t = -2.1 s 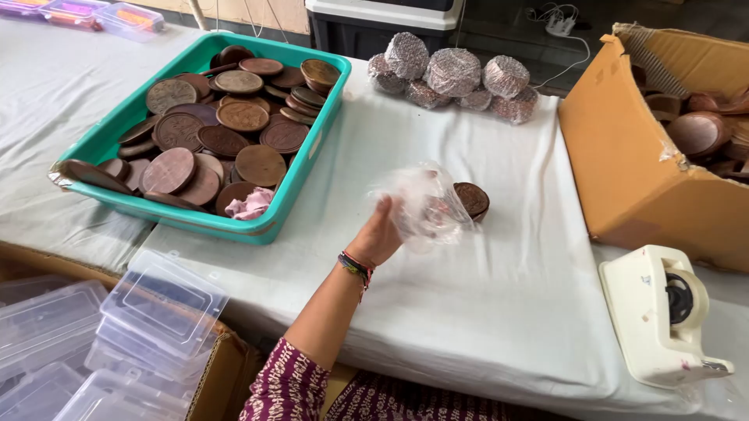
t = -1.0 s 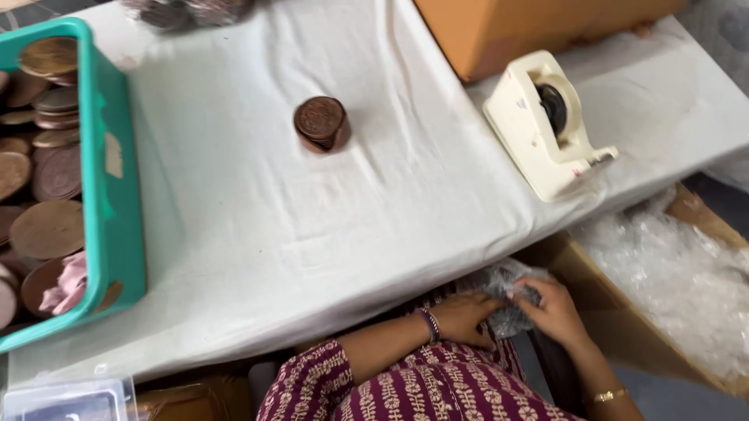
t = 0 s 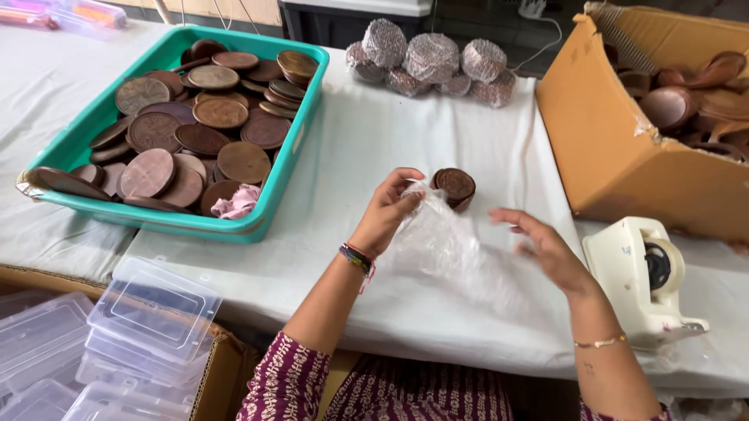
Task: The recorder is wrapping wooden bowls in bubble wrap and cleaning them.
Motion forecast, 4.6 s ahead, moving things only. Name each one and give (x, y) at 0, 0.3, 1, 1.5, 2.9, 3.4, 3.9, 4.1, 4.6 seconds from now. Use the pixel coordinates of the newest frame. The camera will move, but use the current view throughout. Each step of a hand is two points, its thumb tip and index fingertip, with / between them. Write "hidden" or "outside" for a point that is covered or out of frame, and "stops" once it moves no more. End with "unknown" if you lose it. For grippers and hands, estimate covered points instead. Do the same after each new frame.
clear bubble wrap sheet: (445, 246) (435, 234) (452, 201) (430, 223) (445, 208) (442, 207) (443, 227) (440, 229) (461, 228)
left hand: (423, 195)/(425, 181) (435, 187)/(434, 177) (414, 162)/(413, 155) (432, 182)/(433, 173) (422, 155)/(422, 160) (429, 156)/(435, 160) (443, 172)/(447, 170) (451, 178)/(451, 175) (411, 196)/(410, 189)
right hand: (500, 254)/(489, 227) (468, 197)/(460, 186) (476, 186)/(483, 174) (466, 176)/(464, 167) (485, 182)/(496, 161) (480, 176)/(487, 178) (484, 181)/(498, 137) (456, 222)/(486, 136) (497, 191)/(490, 179)

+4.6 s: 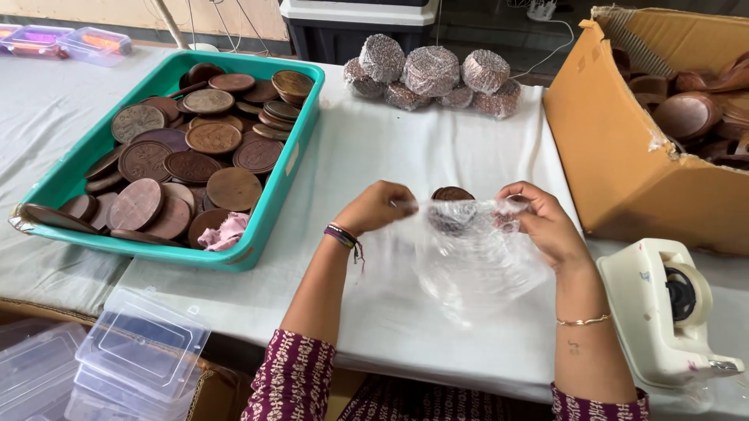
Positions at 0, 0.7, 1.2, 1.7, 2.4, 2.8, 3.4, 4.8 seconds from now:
round wooden coaster set: (452, 208) (452, 208) (452, 208) (456, 208) (449, 219) (438, 220) (438, 220) (449, 225)
clear bubble wrap sheet: (468, 251) (449, 218) (439, 215) (453, 218) (446, 227) (437, 235) (442, 237) (458, 241)
left hand: (416, 217)/(414, 210) (417, 172)/(396, 176) (411, 180)/(392, 172) (445, 245)/(452, 170) (436, 194)/(410, 242) (427, 211)/(409, 172) (437, 200)/(439, 197) (440, 238)/(450, 233)
right hand: (507, 211)/(499, 199) (487, 177)/(504, 177) (436, 241)/(443, 181) (461, 250)/(468, 177) (469, 193)/(466, 227) (492, 189)/(496, 209) (485, 201)/(490, 204) (472, 198)/(464, 193)

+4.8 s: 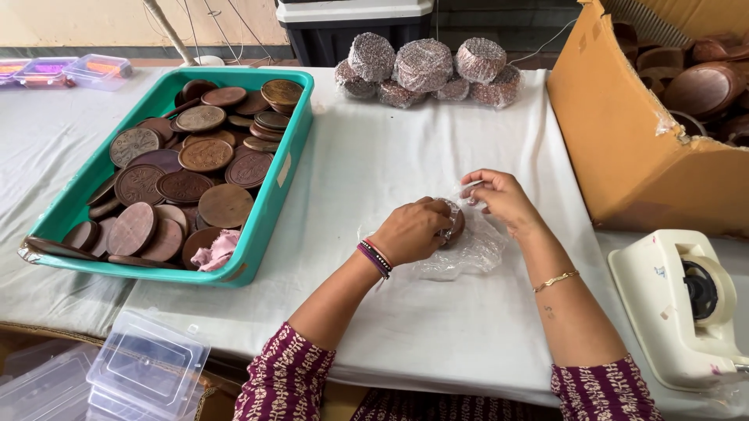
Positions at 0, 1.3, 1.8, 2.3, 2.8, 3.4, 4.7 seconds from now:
clear bubble wrap sheet: (456, 239) (454, 241) (456, 243) (455, 242) (456, 245) (454, 243) (434, 246)
left hand: (437, 237)/(447, 231) (438, 238)/(449, 221) (439, 242)/(452, 214) (442, 238)/(456, 213) (443, 239)/(456, 209) (442, 236)/(462, 202) (435, 217)/(429, 173)
right hand: (469, 193)/(461, 188) (480, 198)/(484, 214) (467, 270)/(472, 204) (487, 211)/(487, 194) (492, 210)/(484, 205) (486, 230)/(481, 196) (450, 221)/(454, 208)

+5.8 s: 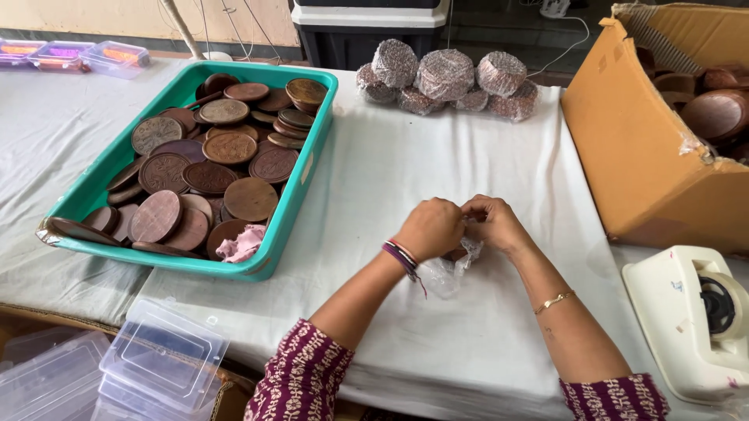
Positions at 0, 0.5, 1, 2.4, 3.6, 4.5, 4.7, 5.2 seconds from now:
clear bubble wrap sheet: (448, 258) (446, 245) (450, 249) (456, 251) (457, 242) (459, 242) (459, 244) (450, 241)
left hand: (455, 219)/(454, 221) (416, 236)/(437, 212) (424, 244)/(448, 224) (464, 239)/(465, 174) (440, 277)/(441, 268) (447, 251)/(458, 241) (451, 242)/(457, 235) (459, 229)/(449, 223)
right hand: (459, 227)/(456, 216) (460, 225)/(457, 224) (461, 227)/(458, 222) (465, 216)/(467, 227) (455, 221)/(464, 220) (454, 223)/(462, 219) (460, 224)/(463, 220) (462, 241)/(463, 230)

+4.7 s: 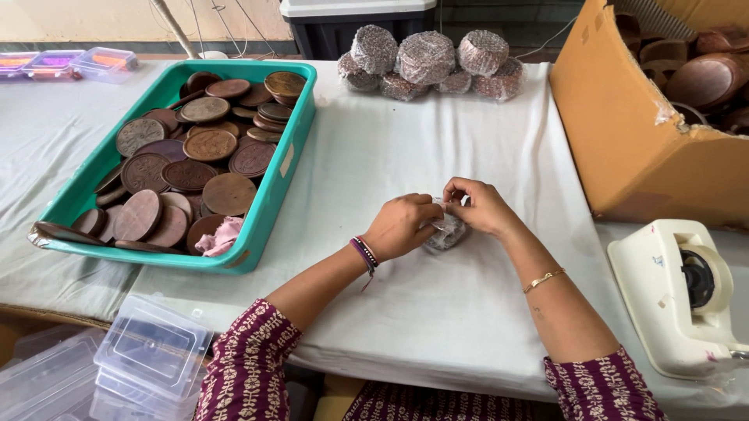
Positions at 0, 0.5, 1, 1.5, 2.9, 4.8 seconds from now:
round wooden coaster set: (442, 227) (435, 224) (432, 224) (438, 227) (438, 199) (429, 201)
clear bubble wrap sheet: (442, 228) (435, 225) (432, 225) (439, 228) (438, 200) (429, 201)
left hand: (433, 226)/(438, 219) (443, 213)/(434, 208) (421, 248)/(438, 219) (438, 227)/(439, 219) (443, 214)/(437, 185) (423, 216)/(447, 215)
right hand: (444, 207)/(447, 203) (446, 224)/(447, 214) (447, 210)/(446, 215) (448, 217)/(444, 214) (447, 223)/(446, 177) outside/(743, 341)

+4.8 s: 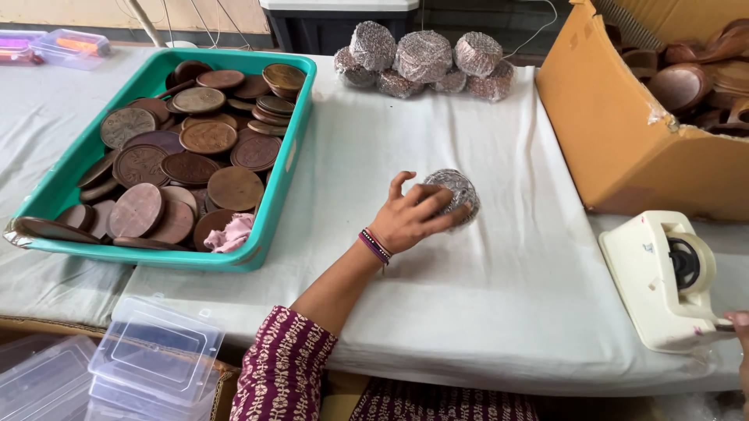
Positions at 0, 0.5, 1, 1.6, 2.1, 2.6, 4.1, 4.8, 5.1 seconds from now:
round wooden coaster set: (449, 196) (442, 196) (445, 200) (458, 212) (459, 211) (464, 214) (479, 194) (396, 124) (380, 47)
clear bubble wrap sheet: (449, 196) (443, 196) (446, 201) (458, 213) (459, 212) (464, 215) (479, 194) (396, 124) (380, 47)
left hand: (442, 212)/(470, 211) (451, 214)/(443, 177) (458, 213)/(443, 181) (468, 219)/(456, 191) (473, 220)/(460, 195) (472, 229)/(464, 195) (451, 195)/(455, 187) (392, 124)/(365, 119) (383, 39)/(357, 47)

